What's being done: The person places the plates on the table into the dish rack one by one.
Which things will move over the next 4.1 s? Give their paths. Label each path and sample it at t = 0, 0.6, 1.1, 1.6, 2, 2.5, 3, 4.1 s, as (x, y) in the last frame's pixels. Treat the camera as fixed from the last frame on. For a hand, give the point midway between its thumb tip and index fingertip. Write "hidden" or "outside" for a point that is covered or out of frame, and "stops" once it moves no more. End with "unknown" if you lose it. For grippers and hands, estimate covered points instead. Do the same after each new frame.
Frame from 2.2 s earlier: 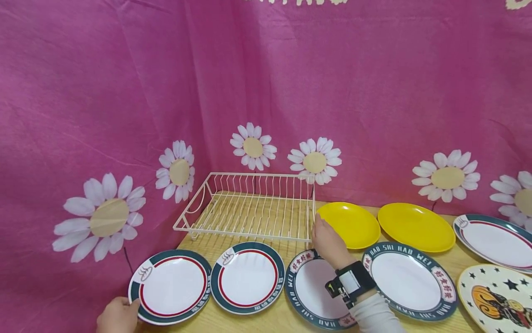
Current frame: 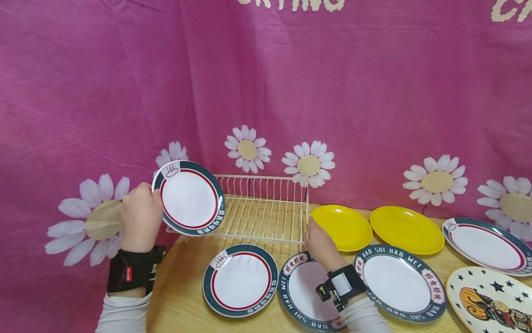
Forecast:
white plate with teal rim and red ring: (189, 198) (191, 188) (190, 193) (198, 200) (198, 196) (198, 202) (201, 204) (203, 201)
left hand: (161, 191) (173, 173) (184, 171) (198, 175) (201, 172) (201, 177) (205, 183) (205, 188)

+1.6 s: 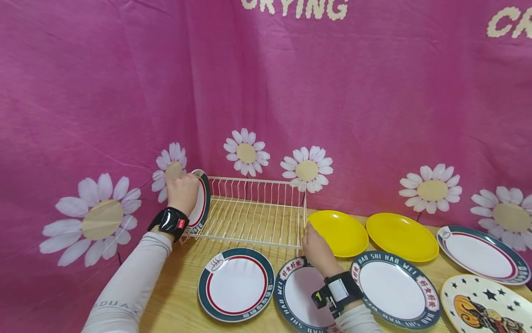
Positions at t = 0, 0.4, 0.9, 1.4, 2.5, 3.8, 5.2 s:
left hand: (197, 177) (200, 173) (200, 179) (204, 185) (204, 190) (203, 258) (207, 279)

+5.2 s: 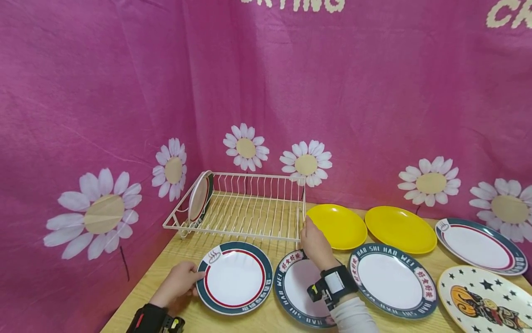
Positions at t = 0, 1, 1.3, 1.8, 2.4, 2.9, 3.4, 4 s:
white plate with teal rim and red ring: (234, 277) (208, 278) (202, 266) (202, 222) (199, 187) (204, 181) (210, 189) (214, 193)
left hand: (208, 272) (186, 258) (182, 241) (179, 202) (182, 169) (196, 162) (211, 169) (219, 177)

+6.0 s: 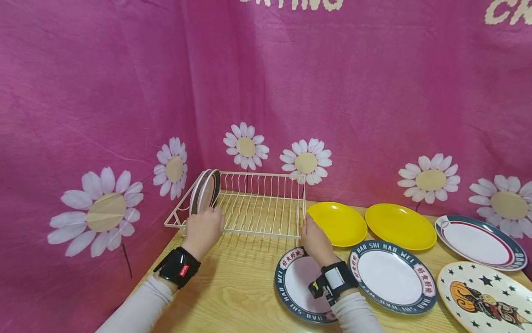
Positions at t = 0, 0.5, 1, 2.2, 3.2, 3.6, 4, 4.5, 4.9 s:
white plate with lettered teal rim: (308, 285) (308, 285) (308, 285) (314, 283) (296, 286) (276, 290) (257, 282) (231, 237) (220, 200)
left hand: (225, 213) (240, 236) (257, 253) (283, 266) (267, 263) (255, 258) (239, 248) (212, 211) (204, 178)
right hand: (307, 216) (307, 215) (318, 216) (370, 239) (363, 240) (357, 237) (337, 228) (308, 219) (307, 217)

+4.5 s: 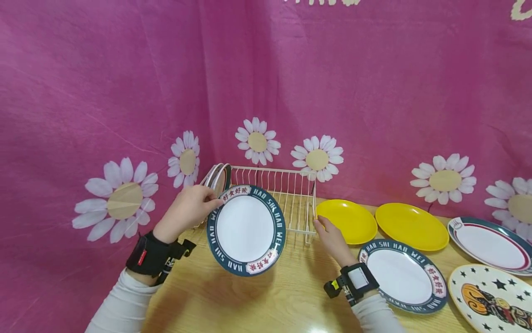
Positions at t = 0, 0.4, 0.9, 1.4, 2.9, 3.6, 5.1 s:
white plate with lettered teal rim: (246, 230) (235, 194) (229, 171) (227, 182) (229, 189) stops
left hand: (225, 205) (217, 172) (217, 152) (232, 158) (234, 177) (232, 180) (254, 213)
right hand: (319, 216) (317, 213) (317, 213) (316, 214) (317, 214) (317, 214) (344, 213)

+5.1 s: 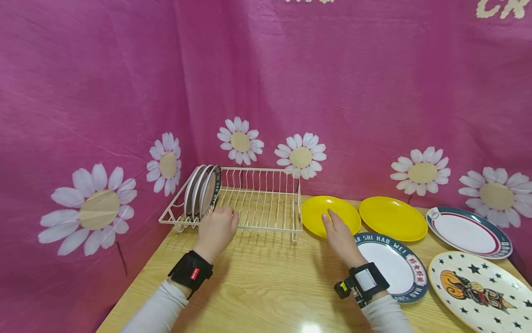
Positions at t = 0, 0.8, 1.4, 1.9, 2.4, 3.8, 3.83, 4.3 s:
white plate with lettered teal rim: (387, 267) (387, 267) (383, 267) (381, 267) (377, 267) (359, 228) (356, 227) (317, 232)
left hand: (238, 214) (259, 227) (259, 232) (258, 235) (257, 236) (280, 227) (282, 226) (287, 225)
right hand: (328, 209) (392, 228) (402, 243) unknown

